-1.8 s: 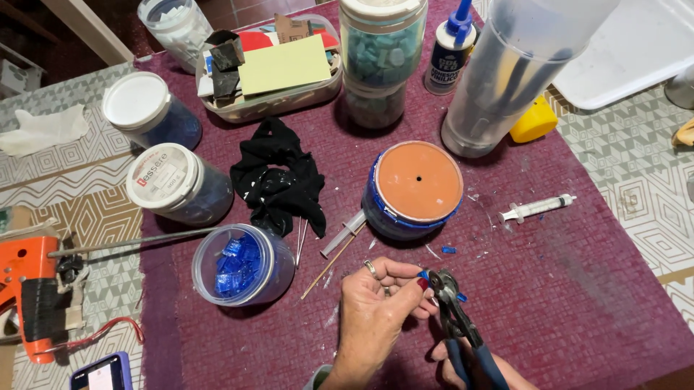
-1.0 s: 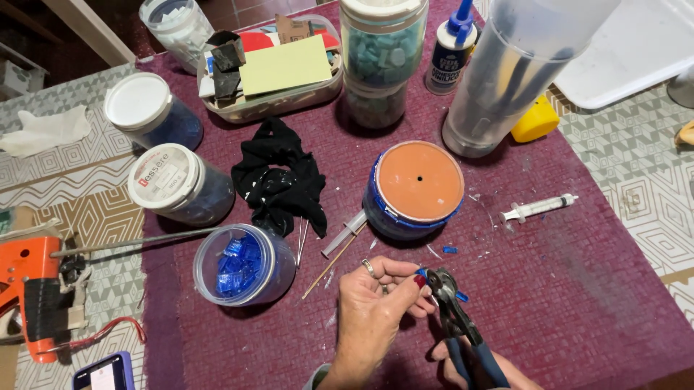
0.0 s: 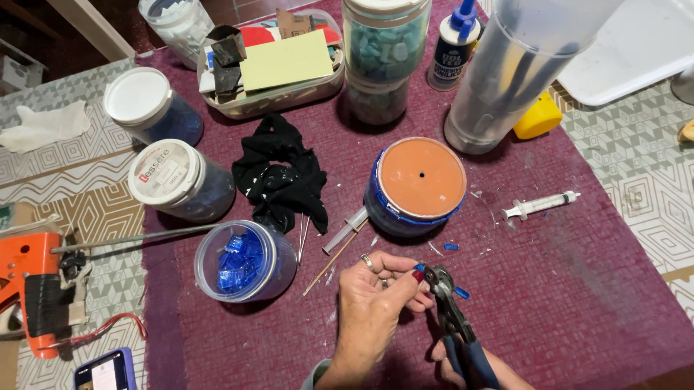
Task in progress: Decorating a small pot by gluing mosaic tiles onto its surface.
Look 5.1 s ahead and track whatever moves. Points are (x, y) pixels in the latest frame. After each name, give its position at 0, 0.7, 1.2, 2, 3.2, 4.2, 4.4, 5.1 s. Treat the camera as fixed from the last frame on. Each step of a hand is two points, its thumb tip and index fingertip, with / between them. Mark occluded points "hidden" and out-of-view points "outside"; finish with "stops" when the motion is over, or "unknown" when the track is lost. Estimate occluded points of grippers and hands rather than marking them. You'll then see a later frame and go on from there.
right hand: (460, 350)/(437, 359) (458, 351)/(443, 363) (463, 332)/(434, 359) (464, 345)/(441, 360) (468, 336)/(440, 356) (462, 354)/(450, 365) (462, 365)/(459, 361) (465, 329)/(442, 360)

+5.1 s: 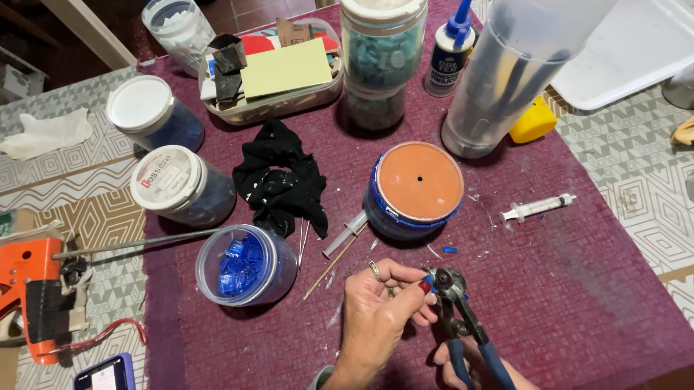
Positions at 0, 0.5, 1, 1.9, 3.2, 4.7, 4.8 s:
right hand: (464, 333)/(441, 363) (463, 327)/(442, 366) (461, 330)/(444, 369) (463, 330)/(443, 367) (460, 332)/(440, 368) (472, 360)/(447, 362) (485, 368)/(446, 362)

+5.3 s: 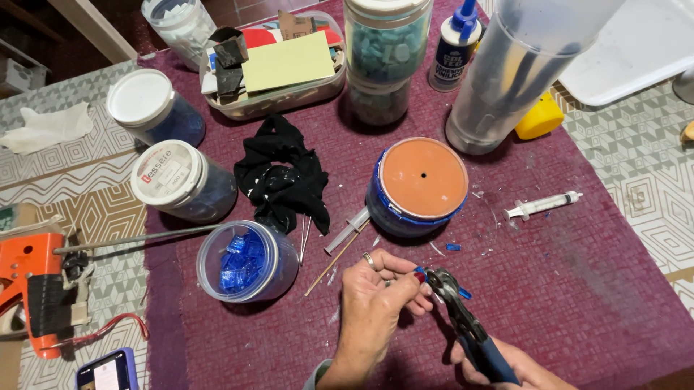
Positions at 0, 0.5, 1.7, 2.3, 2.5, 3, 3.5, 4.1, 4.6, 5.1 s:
tile nippers with dark blue handles: (463, 317) (463, 317) (463, 314) (458, 317) (459, 318) (458, 318) (458, 318) (461, 318) (470, 306) (473, 307)
left hand: (413, 281)/(412, 269) (412, 282)/(411, 270) (421, 291)/(418, 281) (417, 291)/(418, 275) (417, 291)/(417, 275) (418, 289)/(415, 276) (419, 290)/(417, 274) (423, 290)/(419, 279) (425, 282)/(425, 269) (432, 279)/(429, 271)
right hand: (491, 381)/(452, 360) (495, 385)/(450, 360) (493, 376)/(443, 354) (465, 333)/(438, 358) (465, 348)/(439, 359) (484, 368)/(438, 354) (463, 349)/(438, 357) (462, 373)/(446, 364) (497, 380)/(446, 345) (499, 383)/(449, 344)

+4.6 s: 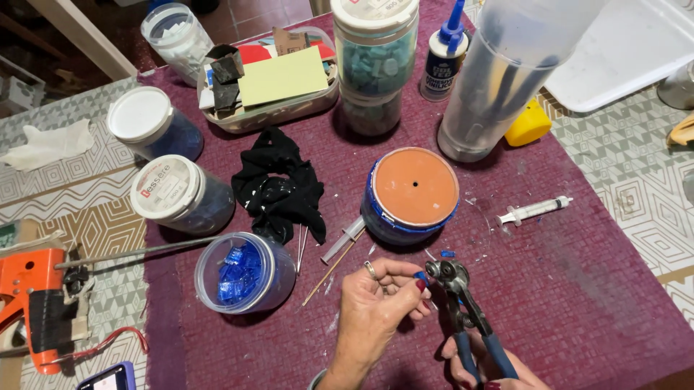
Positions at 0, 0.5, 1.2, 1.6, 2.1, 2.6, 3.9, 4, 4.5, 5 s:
tile nippers with dark blue handles: (465, 311) (468, 312) (464, 309) (465, 312) (463, 318) (458, 321) (453, 322) (453, 322) (469, 312) (504, 296)
left hand: (419, 287)/(418, 275) (425, 284)/(423, 277) (422, 284)/(421, 274) (423, 284)/(424, 275) (425, 290)/(427, 278) (422, 291)/(423, 281) (420, 292)/(420, 287) (419, 292)/(420, 287) (416, 289)/(415, 263) (407, 280)/(407, 262)
right hand: (493, 385)/(443, 351) (495, 388)/(446, 350) (490, 386)/(442, 346) (491, 388)/(443, 349) (466, 336)/(439, 356) (465, 333)/(436, 362) (442, 373)/(435, 366) (453, 345)/(437, 367) (482, 376)/(457, 350) (537, 354)/(542, 284)

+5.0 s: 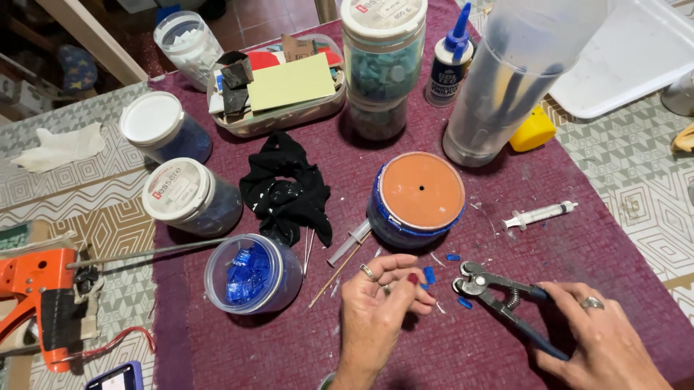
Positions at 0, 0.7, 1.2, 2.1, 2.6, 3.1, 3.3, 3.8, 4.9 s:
tile nippers with dark blue handles: (507, 300) (514, 281) stops
small blue glass tile piece: (420, 268) (406, 255) (387, 244) (388, 212) (386, 212) (380, 208) hidden hidden hidden
syringe filled with white glue: (540, 214) (540, 214) (540, 214) (540, 214) (540, 214) (540, 214) (540, 214) (540, 214) (554, 209)
left hand: (414, 280)/(414, 263) (396, 265)/(374, 248) (378, 248)/(351, 236) (362, 241)/(331, 226) (365, 243)/(338, 227) (364, 243)/(338, 227) (364, 244)/(338, 227) (372, 249)/(350, 247) (377, 238)/(346, 225)
right hand: (540, 358)/(546, 288) (430, 282)/(424, 265) (405, 258)/(405, 245) (397, 220)/(399, 212) (393, 221)/(394, 211) (387, 228)/(382, 208) (389, 224)/(387, 200) (418, 231)/(421, 212) (548, 233)/(532, 200)

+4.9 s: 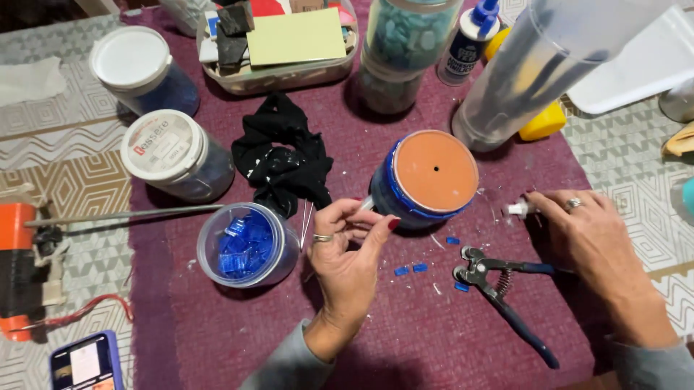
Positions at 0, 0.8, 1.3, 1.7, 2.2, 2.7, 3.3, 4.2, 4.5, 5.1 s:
syringe filled with white glue: (542, 205) (574, 211) (422, 268) (423, 246) (421, 242) (424, 242) (428, 245) (436, 245) (438, 245) (481, 262)
left hand: (391, 225)/(361, 211) (399, 271)/(379, 235) (393, 270)/(366, 229) (392, 271)/(374, 236) stops
right hand: (542, 228)/(531, 196) (626, 226)/(552, 200) (404, 338)/(396, 335) (404, 307)/(402, 309) (402, 301)/(403, 305) (407, 298)/(407, 304) (412, 299)/(410, 305) (417, 297)/(415, 303) (421, 296)/(415, 302) (454, 307)/(470, 316)

